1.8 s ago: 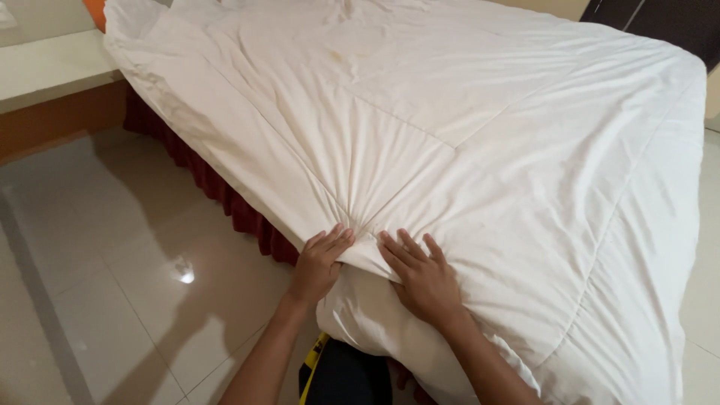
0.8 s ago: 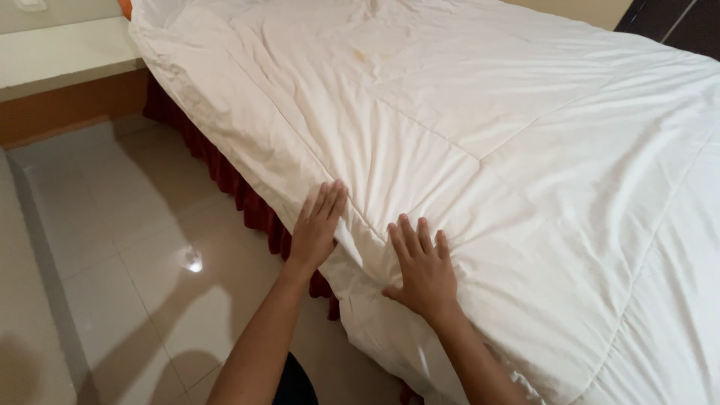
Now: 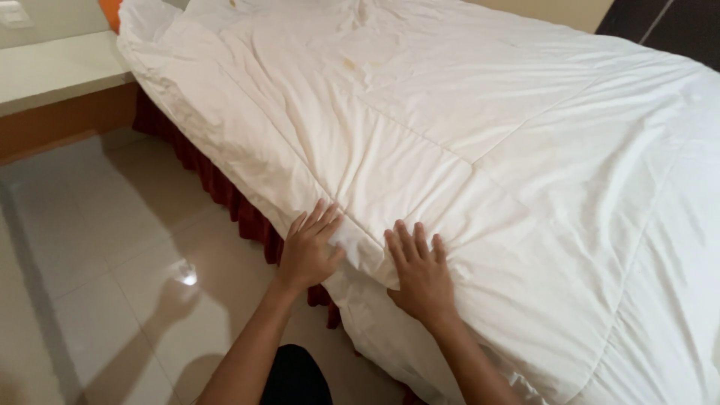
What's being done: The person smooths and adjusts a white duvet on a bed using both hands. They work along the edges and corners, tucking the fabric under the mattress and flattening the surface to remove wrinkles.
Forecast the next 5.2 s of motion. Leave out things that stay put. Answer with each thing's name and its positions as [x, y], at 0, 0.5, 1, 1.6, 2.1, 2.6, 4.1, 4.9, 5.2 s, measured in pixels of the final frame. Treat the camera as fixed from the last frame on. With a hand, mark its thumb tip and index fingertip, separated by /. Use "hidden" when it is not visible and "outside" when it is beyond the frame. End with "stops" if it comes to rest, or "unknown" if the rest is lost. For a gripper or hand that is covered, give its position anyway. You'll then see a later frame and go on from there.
white quilted duvet: [461, 146] [462, 143] [467, 145] [469, 149] [476, 147] [459, 146] [458, 147] [456, 142] [444, 145]
left hand: [340, 245]/[341, 215] [383, 229]/[387, 209] [376, 253]/[376, 227] [375, 267]/[382, 241] [366, 271]/[378, 252] [383, 307]/[348, 253] [371, 242]/[367, 217] [402, 210]/[392, 186] [406, 220]/[396, 198]
right hand: [393, 293]/[392, 232] [375, 288]/[393, 230] [389, 242]/[396, 215] [384, 241]/[398, 213] [383, 312]/[391, 240] [412, 285]/[396, 240] [391, 230]/[399, 203] [413, 213]/[419, 188] [414, 223]/[421, 196]

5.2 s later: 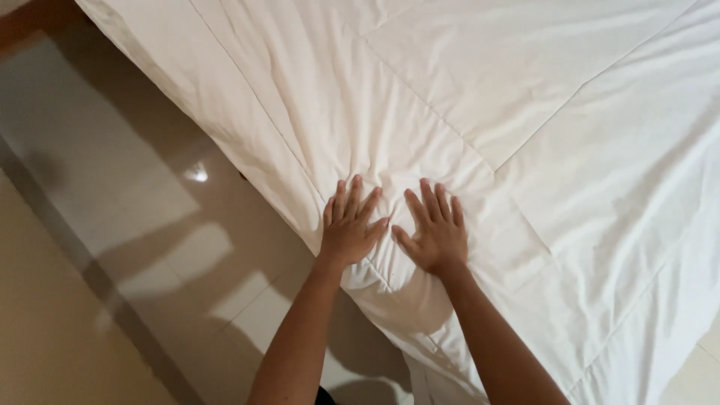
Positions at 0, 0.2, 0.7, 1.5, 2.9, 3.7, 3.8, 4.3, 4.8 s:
white quilted duvet: [450, 124] [449, 126] [425, 140] [398, 116] [414, 97] stops
left hand: [385, 221]/[378, 188] [391, 229]/[381, 195] [386, 244]/[376, 214] [366, 244]/[356, 214] [92, 44]/[90, 19] outside outside outside outside
right hand: [394, 229]/[409, 191] [400, 230]/[412, 197] [397, 243]/[403, 213] [379, 243]/[384, 213] [245, 76]/[256, 43] outside outside outside outside

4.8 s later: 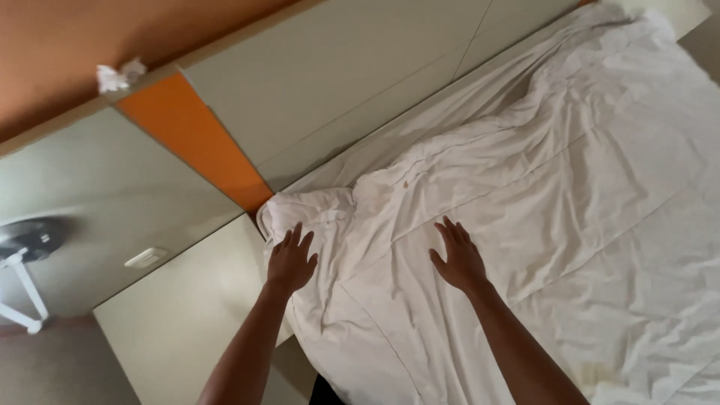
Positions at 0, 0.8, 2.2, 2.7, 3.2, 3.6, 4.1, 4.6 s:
white quilted duvet: [540, 247] [499, 270] [460, 282] [471, 279] [464, 280] [455, 280] [467, 285] [468, 280]
left hand: [315, 256]/[310, 232] [316, 286]/[312, 258] [323, 282]/[310, 266] [336, 261]/[319, 240] [329, 273]/[329, 252] [315, 265]/[316, 248] [320, 261]/[315, 248] [333, 285]/[328, 259]
right hand: [432, 252]/[440, 223] [391, 278]/[391, 244] [378, 271]/[378, 250] [370, 285]/[381, 250] [360, 278]/[371, 246] [345, 248]/[337, 229] [341, 257]/[339, 238] [375, 271]/[383, 243]

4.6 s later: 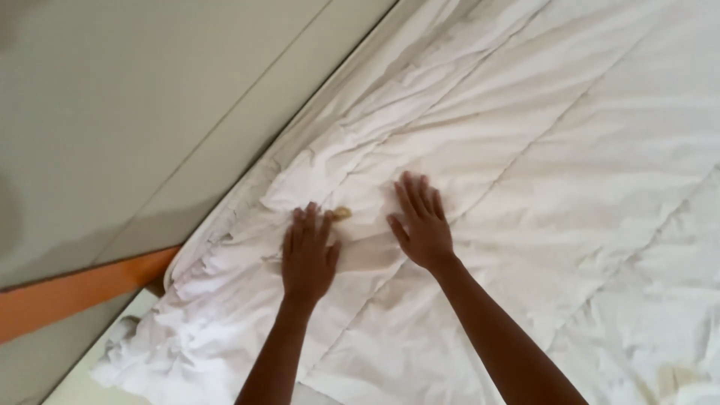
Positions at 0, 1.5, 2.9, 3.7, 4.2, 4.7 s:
white quilted duvet: [518, 225] [534, 172] [516, 148] [524, 155] [542, 172] [554, 178]
left hand: [336, 243]/[327, 211] [369, 220]/[377, 199] [359, 236]/[361, 205] [330, 240]/[340, 216] [379, 272]/[378, 245] [408, 277]/[418, 249]
right hand: [389, 221]/[398, 184] [395, 237]/[393, 200] [385, 262]/[386, 213] [376, 257]/[363, 218] [417, 284]/[415, 242] [435, 283]/[430, 247]

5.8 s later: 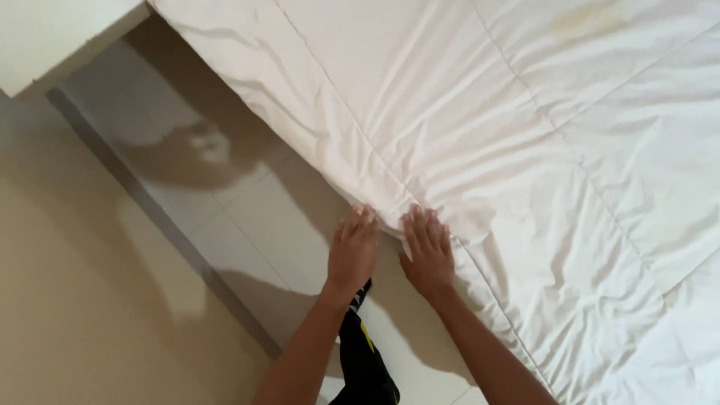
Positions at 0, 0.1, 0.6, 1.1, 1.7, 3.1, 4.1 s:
white quilted duvet: [518, 129] [518, 135] [554, 159] [586, 185] [597, 200] [587, 261] [572, 266]
left hand: [374, 239]/[375, 218] [380, 258]/[382, 230] [420, 262]/[442, 233] [435, 249]/[439, 229] [439, 296]/[444, 271] outside/[470, 396] outside/[467, 393]
right hand: [402, 257]/[408, 216] [406, 270]/[413, 229] [453, 273]/[458, 241] [453, 258]/[458, 232] [447, 307]/[448, 279] outside/[506, 394] outside

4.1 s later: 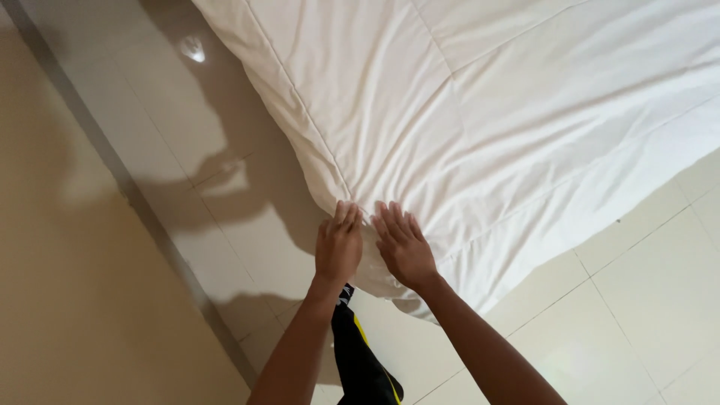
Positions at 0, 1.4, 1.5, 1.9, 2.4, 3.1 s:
white quilted duvet: [461, 96] [457, 124] [456, 124] outside stops
left hand: [354, 229]/[358, 212] [397, 291]/[397, 274] [391, 297]/[392, 279] [399, 322]/[396, 298] [424, 367]/[428, 332] outside/[507, 403]
right hand: [381, 241]/[376, 215] [417, 296]/[414, 270] [414, 297]/[410, 271] [446, 322]/[445, 287] [568, 357]/[591, 316] outside

